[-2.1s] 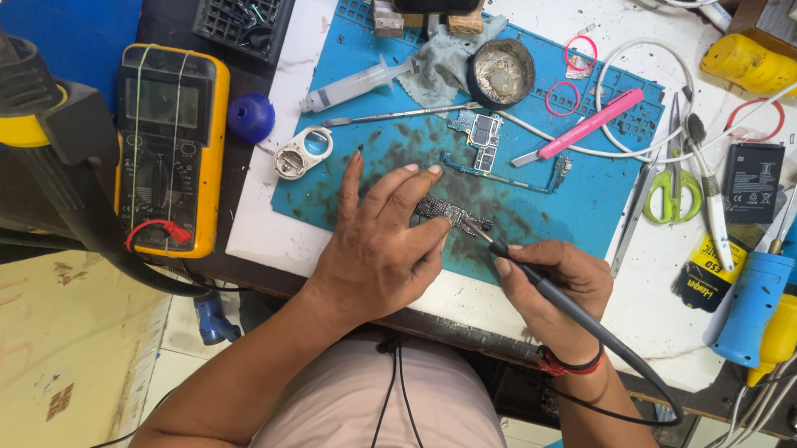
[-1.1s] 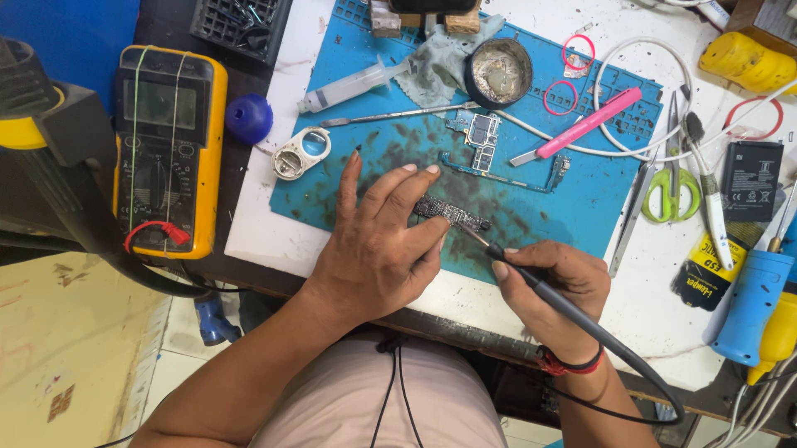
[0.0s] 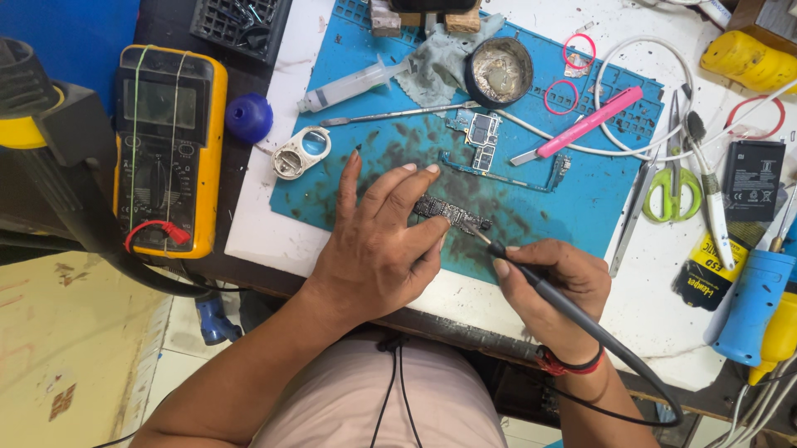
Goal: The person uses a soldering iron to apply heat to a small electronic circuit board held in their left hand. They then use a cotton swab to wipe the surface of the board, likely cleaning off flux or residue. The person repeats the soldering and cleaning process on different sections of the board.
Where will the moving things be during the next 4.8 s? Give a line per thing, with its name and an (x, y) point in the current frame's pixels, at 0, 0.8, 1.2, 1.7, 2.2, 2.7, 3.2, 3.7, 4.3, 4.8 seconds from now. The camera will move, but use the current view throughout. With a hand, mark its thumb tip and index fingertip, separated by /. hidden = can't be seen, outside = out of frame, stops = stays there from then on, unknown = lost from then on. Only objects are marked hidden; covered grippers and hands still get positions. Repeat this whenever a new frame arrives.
black soldering iron: (544, 289) (543, 290) (544, 287) (562, 288) (568, 286) (527, 302) (513, 301) stops
small black circuit board: (451, 213) (450, 211) (450, 211) (456, 216) (456, 233) (451, 225) stops
left hand: (440, 245)/(442, 226) (438, 245)/(442, 226) (438, 244)/(442, 225) (439, 245)/(446, 200) (464, 295)/(457, 268) (447, 249)/(436, 207) stops
right hand: (501, 262)/(510, 254) (500, 265)/(509, 255) (499, 259)/(510, 249) (522, 256)/(533, 248) (530, 248)/(543, 238) (487, 266)/(502, 258) (477, 266)/(490, 262) stops

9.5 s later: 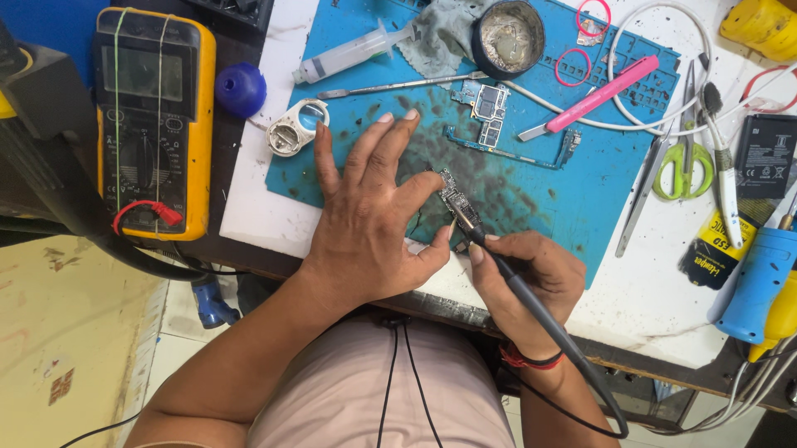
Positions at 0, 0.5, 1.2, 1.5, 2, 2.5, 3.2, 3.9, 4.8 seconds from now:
black soldering iron: (517, 285) (533, 280) (522, 292) (515, 291) stops
left hand: (448, 232)/(434, 191) (443, 229)/(441, 175) (440, 228)/(420, 204) stops
right hand: (477, 248)/(491, 244) (498, 241)/(514, 234) (489, 254)/(504, 248) (482, 255)/(496, 251) (483, 254)/(497, 251) (481, 254)/(496, 250) (480, 252)/(495, 251) (481, 252)/(495, 251) (476, 253)/(489, 249)

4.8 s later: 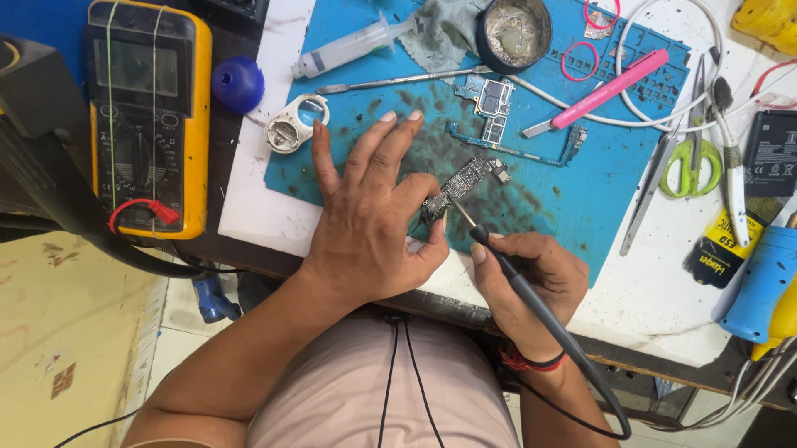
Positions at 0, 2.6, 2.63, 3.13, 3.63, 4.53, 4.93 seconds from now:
black soldering iron: (518, 284) outside outside outside outside (539, 296) (524, 302)
right hand: (481, 249)/(495, 245) outside outside outside outside (505, 256)/(522, 252) (486, 262)/(500, 256)

